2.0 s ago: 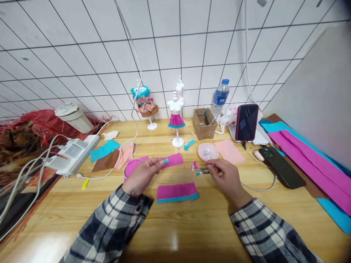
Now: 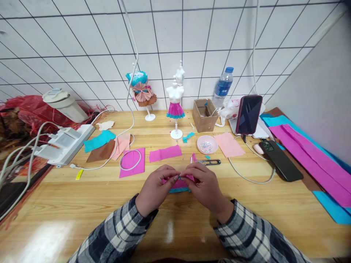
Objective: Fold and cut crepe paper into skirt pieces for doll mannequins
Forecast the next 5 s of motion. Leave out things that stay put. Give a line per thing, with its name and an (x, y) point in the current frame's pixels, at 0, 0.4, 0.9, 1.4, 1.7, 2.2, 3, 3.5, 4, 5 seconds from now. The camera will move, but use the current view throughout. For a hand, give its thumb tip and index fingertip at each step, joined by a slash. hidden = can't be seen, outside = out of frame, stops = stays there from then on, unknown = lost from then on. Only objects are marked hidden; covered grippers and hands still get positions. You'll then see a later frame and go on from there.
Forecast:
black thread snips: (211, 162) (211, 162) (211, 162) (211, 162) (203, 159) (206, 157) (214, 163) (183, 172) (186, 172) (187, 172)
left hand: (179, 176)/(184, 177) (180, 178)/(182, 176) (179, 183)/(182, 180) (180, 187)/(184, 185) (179, 185)/(183, 184) (178, 185)/(183, 185) (180, 179)/(184, 178) (177, 175)/(176, 179) (176, 173)/(175, 179) (179, 177)/(178, 179)
right hand: (184, 177)/(180, 176) (201, 146)/(199, 142) (210, 111)/(206, 109) (210, 161)/(209, 158) (210, 159)/(209, 160) (210, 158)/(211, 160) (205, 163)/(203, 164) (179, 174)/(181, 178) (177, 176)/(181, 177) (181, 177)/(180, 174)

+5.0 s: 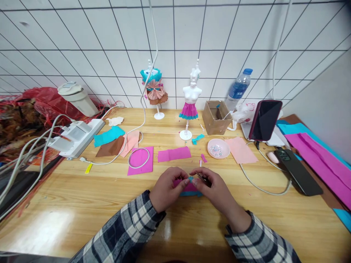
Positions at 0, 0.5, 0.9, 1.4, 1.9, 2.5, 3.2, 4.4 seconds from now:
small turquoise paper piece: (190, 179) (192, 178) (191, 178) (191, 175) (182, 167) (187, 172) stops
black thread snips: (203, 178) (206, 178) (203, 181) (203, 180) (191, 177) (191, 179) stops
left hand: (190, 180)/(188, 183) (192, 181)/(190, 178) (189, 176)/(185, 181) (190, 177)/(186, 180) (180, 167)/(180, 172) (185, 172)/(185, 175) stops
right hand: (192, 181)/(191, 177) (194, 177)/(195, 181) (189, 182)/(193, 184) (189, 180)/(191, 179) (193, 178)/(187, 187) (191, 182)/(188, 192) (190, 182)/(188, 192) (190, 182)/(186, 188)

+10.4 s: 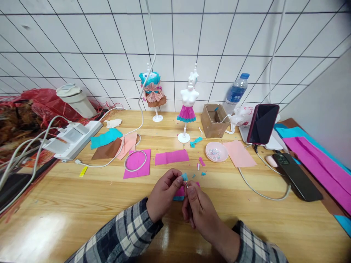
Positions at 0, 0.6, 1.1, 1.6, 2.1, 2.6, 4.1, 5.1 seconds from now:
small turquoise paper piece: (185, 177) (185, 177) (187, 180) (186, 180) (186, 181) (186, 183) (165, 174) (165, 174)
black thread snips: (188, 187) (188, 184) (189, 186) (189, 185) (189, 187) (188, 185) (245, 196) (245, 196)
left hand: (185, 177)/(183, 181) (186, 178)/(183, 181) (187, 180)/(184, 184) (187, 180)/(184, 185) (187, 180)/(184, 185) (188, 182)/(184, 188) (156, 168)/(165, 163) (184, 200)/(183, 198)
right hand: (188, 187)/(181, 199) (188, 185)/(184, 201) (189, 185)/(185, 199) (190, 185)/(187, 200) (190, 185)/(186, 201) (188, 185)/(185, 200) (211, 186)/(210, 188) (192, 191)/(194, 196)

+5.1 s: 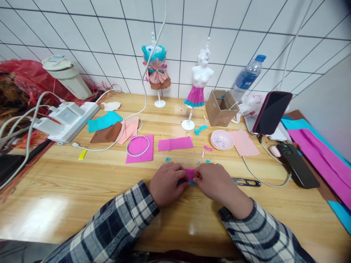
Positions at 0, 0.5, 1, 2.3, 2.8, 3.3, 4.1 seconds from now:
left hand: (188, 184)/(187, 182) (187, 185)/(186, 182) (188, 184)/(186, 182) (185, 185)/(191, 182) (186, 184)/(191, 182) (186, 183)/(192, 181) (169, 166)/(165, 160)
right hand: (196, 177)/(197, 181) (195, 178)/(196, 182) (195, 178)/(194, 180) (203, 185)/(197, 180) (201, 191)/(194, 182) (204, 189)/(196, 183) (218, 186)/(213, 181)

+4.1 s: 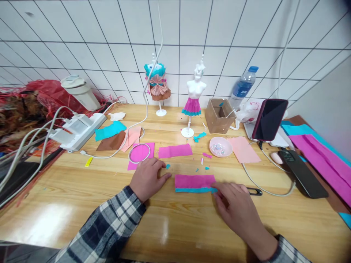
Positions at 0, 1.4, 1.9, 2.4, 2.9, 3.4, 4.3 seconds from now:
small turquoise paper piece: (168, 167) (193, 162) (192, 165) (193, 169) (186, 161) (186, 160) (189, 163)
black thread snips: (252, 191) (209, 166) (207, 168) (206, 169) (202, 166) (190, 169) (192, 168)
left hand: (169, 173)/(165, 167) (189, 163)/(188, 164) (190, 165)/(188, 168) (191, 168)/(189, 170) (186, 160)/(184, 164) (187, 160)/(185, 164) (189, 163)/(187, 167)
right hand: (217, 194)/(212, 189) (193, 165)/(192, 163) (193, 166)/(192, 165) (194, 169)/(194, 173) (196, 166)/(190, 166) (191, 171)/(188, 183) (192, 171)/(190, 181)

